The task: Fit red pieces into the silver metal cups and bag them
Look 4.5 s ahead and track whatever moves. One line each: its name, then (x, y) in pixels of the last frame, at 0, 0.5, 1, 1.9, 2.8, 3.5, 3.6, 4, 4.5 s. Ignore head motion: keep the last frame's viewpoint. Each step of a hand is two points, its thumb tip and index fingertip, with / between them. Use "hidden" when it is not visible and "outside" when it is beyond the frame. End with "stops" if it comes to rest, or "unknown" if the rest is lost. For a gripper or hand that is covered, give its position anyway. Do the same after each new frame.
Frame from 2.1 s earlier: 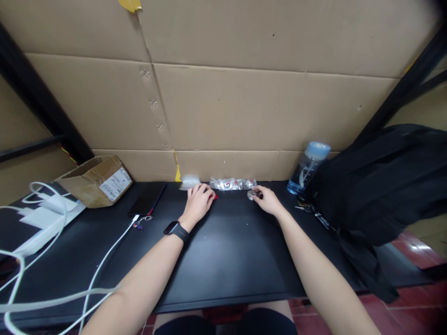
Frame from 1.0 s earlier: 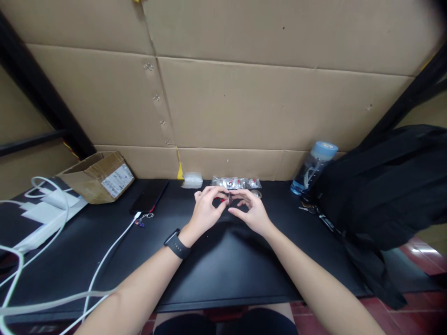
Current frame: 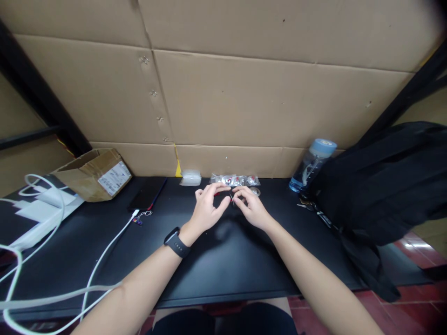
silver metal cup: (233, 199) (230, 209) (234, 213) stops
small red piece: (235, 199) (233, 206) (236, 212) (236, 212) (236, 212) (236, 212) (236, 212) (236, 212) (235, 209)
silver metal cup: hidden hidden (253, 192) (254, 191) (237, 192) (229, 197) (230, 197) (232, 197) (233, 206)
small red piece: hidden hidden hidden (213, 193) (216, 192) (226, 196) (226, 196) (230, 198) (231, 205)
left hand: (228, 198)/(227, 189) (224, 202)/(225, 191) (210, 197)/(211, 195) (212, 196)/(212, 197) (221, 190)/(222, 192) (226, 197)/(228, 198) (227, 197)/(228, 198) (228, 198)/(228, 198) (233, 206)/(232, 204)
right hand: (234, 199)/(234, 203) (236, 202)/(235, 204) (252, 196)/(253, 192) (255, 194)/(257, 189) (238, 200)/(240, 190) (228, 205)/(234, 196) (229, 203)/(234, 196) (233, 198)/(232, 203) (236, 199)/(236, 203)

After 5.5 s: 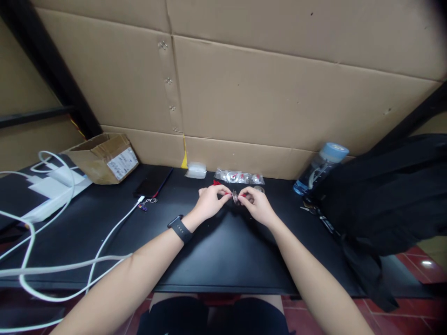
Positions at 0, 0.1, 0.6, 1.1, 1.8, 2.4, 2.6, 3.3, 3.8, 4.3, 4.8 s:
silver metal cup: (236, 197) (236, 196) (235, 198) (239, 196) (250, 187) (255, 187) (256, 186) (256, 200) (255, 203) (250, 206) (243, 199)
small red piece: (239, 197) (239, 196) (241, 198) (245, 197) (256, 190) (261, 189) (262, 188) (260, 201) (258, 203) hidden hidden
silver metal cup: (233, 196) (233, 196) (234, 198) (237, 195) (248, 187) (253, 185) (254, 184) (254, 200) (253, 203) (249, 205) (242, 198)
small red piece: (230, 195) (230, 194) (230, 197) (234, 196) (244, 187) (250, 185) hidden hidden hidden hidden hidden
small clear plastic bag: hidden hidden hidden (197, 170) (218, 180) (246, 217) (251, 210) (241, 197) (242, 197) (243, 197) (241, 202)
left hand: (230, 195)/(231, 196) (232, 196)/(232, 196) (233, 198)/(234, 197) (196, 184)/(203, 181) (218, 191)/(221, 187) (241, 222)/(247, 219) (243, 224)/(250, 217) (242, 221)/(249, 214) (241, 222)/(249, 213) (241, 222)/(249, 214) (240, 226)/(247, 219)
right hand: (238, 198)/(239, 199) (238, 196)/(239, 197) (236, 201)/(234, 191) (237, 201)/(236, 190) (246, 191)/(247, 181) (250, 190)/(251, 180) (251, 190)/(252, 180) (253, 209)/(251, 199) (251, 215)/(253, 206) (255, 211)/(252, 206) (244, 202)/(246, 196)

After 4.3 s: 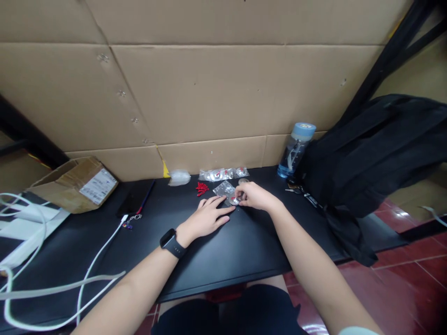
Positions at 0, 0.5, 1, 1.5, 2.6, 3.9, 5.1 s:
silver metal cup: (235, 200) (228, 195) (224, 196) (222, 196) hidden hidden hidden
silver metal cup: (234, 200) (227, 195) (222, 197) (221, 196) hidden hidden hidden
small clear plastic bag: (226, 194) (225, 199) (222, 203) (222, 200) (217, 196) (216, 197) (235, 172)
left hand: (228, 218)/(235, 209) (227, 222)/(234, 214) (217, 212)/(218, 216) (215, 203)/(214, 203) (211, 199)/(213, 190) (212, 200)/(210, 186) (191, 191)/(193, 185)
right hand: (241, 204)/(237, 200) (230, 198)/(231, 192) (227, 205)/(225, 194) (231, 201)/(229, 201) (225, 197)/(222, 187) (224, 198)/(224, 186) (240, 171)/(241, 165)

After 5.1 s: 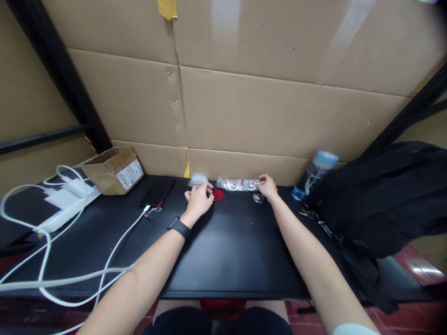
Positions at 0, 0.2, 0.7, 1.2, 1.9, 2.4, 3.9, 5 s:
silver metal cup: (258, 198) (258, 198) (257, 197) (258, 200) (237, 197) (236, 199) (235, 209) (241, 213)
small red piece: hidden hidden (218, 201) (228, 203) (232, 197) (232, 199) (237, 207) (243, 213)
left hand: (211, 194)/(213, 188) (213, 198)/(215, 195) (217, 202)/(217, 204) (227, 201)/(228, 204) (233, 198)/(233, 201) (232, 200)/(233, 200) (238, 214)/(237, 206) (221, 199)/(220, 202)
right hand: (257, 185)/(258, 179) (256, 187)/(258, 181) (256, 199)/(257, 196) (258, 203)/(259, 197) (237, 206)/(238, 195) (235, 209)/(239, 197) (241, 203)/(238, 205) (260, 205)/(259, 200)

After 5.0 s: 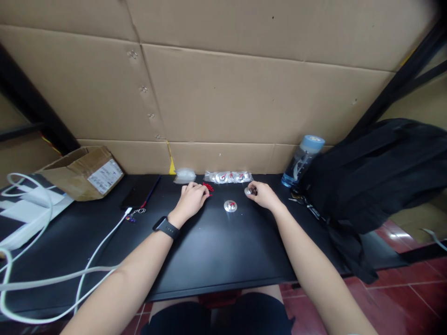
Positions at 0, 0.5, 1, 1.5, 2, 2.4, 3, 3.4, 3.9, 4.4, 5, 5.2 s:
silver metal cup: (230, 207) (230, 207) (230, 207) (230, 207) (230, 207) (230, 207) (228, 206) (224, 196) (223, 199) (227, 196) (232, 195) (234, 194)
small red piece: (232, 206) (232, 206) hidden hidden hidden hidden (233, 203) (228, 196) (227, 199) (232, 195) (237, 193) (238, 193)
silver metal cup: (249, 191) (227, 190) (218, 193) (220, 192) (222, 196) (221, 195) (217, 201) (221, 196) (221, 199) (225, 197) (230, 196) (232, 195)
small red piece: (209, 192) (217, 193) (217, 193) (220, 192) (221, 196) (224, 196) (214, 199) (218, 196) (219, 199) (222, 199) (226, 198) (228, 196)
left hand: (208, 195)/(208, 197) (216, 193)/(217, 194) (219, 192)/(222, 195) (220, 193)/(222, 196) (220, 195)/(220, 196) (217, 190)/(219, 188) (218, 198)/(220, 200) (219, 195)/(218, 197) (219, 197)/(220, 198) (192, 185)/(195, 183) (181, 185)/(183, 182) (183, 183)/(184, 184)
right hand: (249, 196)/(248, 191) (229, 197)/(228, 187) (220, 202)/(222, 190) (219, 203)/(223, 187) (224, 194)/(223, 200) (224, 196)/(224, 202) (230, 207)/(229, 204) (227, 196)/(228, 198) (225, 197)/(221, 189) (224, 205)/(224, 190) (230, 204)/(231, 191) (232, 202)/(237, 196)

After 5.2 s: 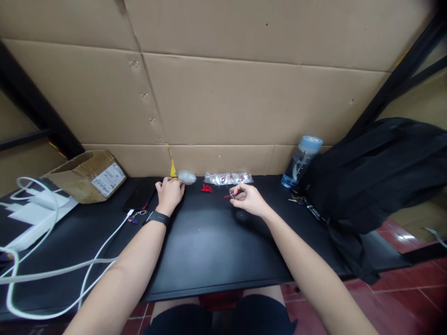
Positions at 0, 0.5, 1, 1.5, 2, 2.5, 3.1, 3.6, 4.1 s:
silver metal cup: (233, 195) (232, 195) (232, 196) (234, 192) (241, 187) (243, 204) (237, 205) (234, 197) (230, 199)
small red piece: (237, 194) (236, 194) (236, 194) (238, 190) (245, 186) (246, 202) (241, 203) hidden hidden
silver metal cup: (230, 195) (230, 196) (230, 197) (233, 192) (239, 188) (242, 205) (235, 206) (233, 198) (228, 199)
small red piece: (227, 197) (226, 197) (226, 198) (228, 193) (235, 189) hidden hidden hidden hidden
small clear plastic bag: (186, 178) (186, 179) (186, 177) (189, 176) (232, 204) (229, 198) (229, 200) (231, 203) (229, 207)
left hand: (184, 184)/(184, 186) (180, 183)/(182, 184) (180, 184)/(183, 185) (189, 178)/(189, 183) (228, 219)/(225, 220) (233, 230)/(238, 212) (234, 230)/(240, 216) (234, 233)/(240, 218) (216, 216)/(225, 209)
right hand: (232, 203)/(236, 196) (231, 204)/(235, 197) (230, 205)/(235, 198) (233, 201)/(237, 195) (238, 194)/(243, 191) (245, 214)/(242, 208) (241, 214)/(237, 208) (235, 202)/(233, 193) (238, 204)/(232, 204)

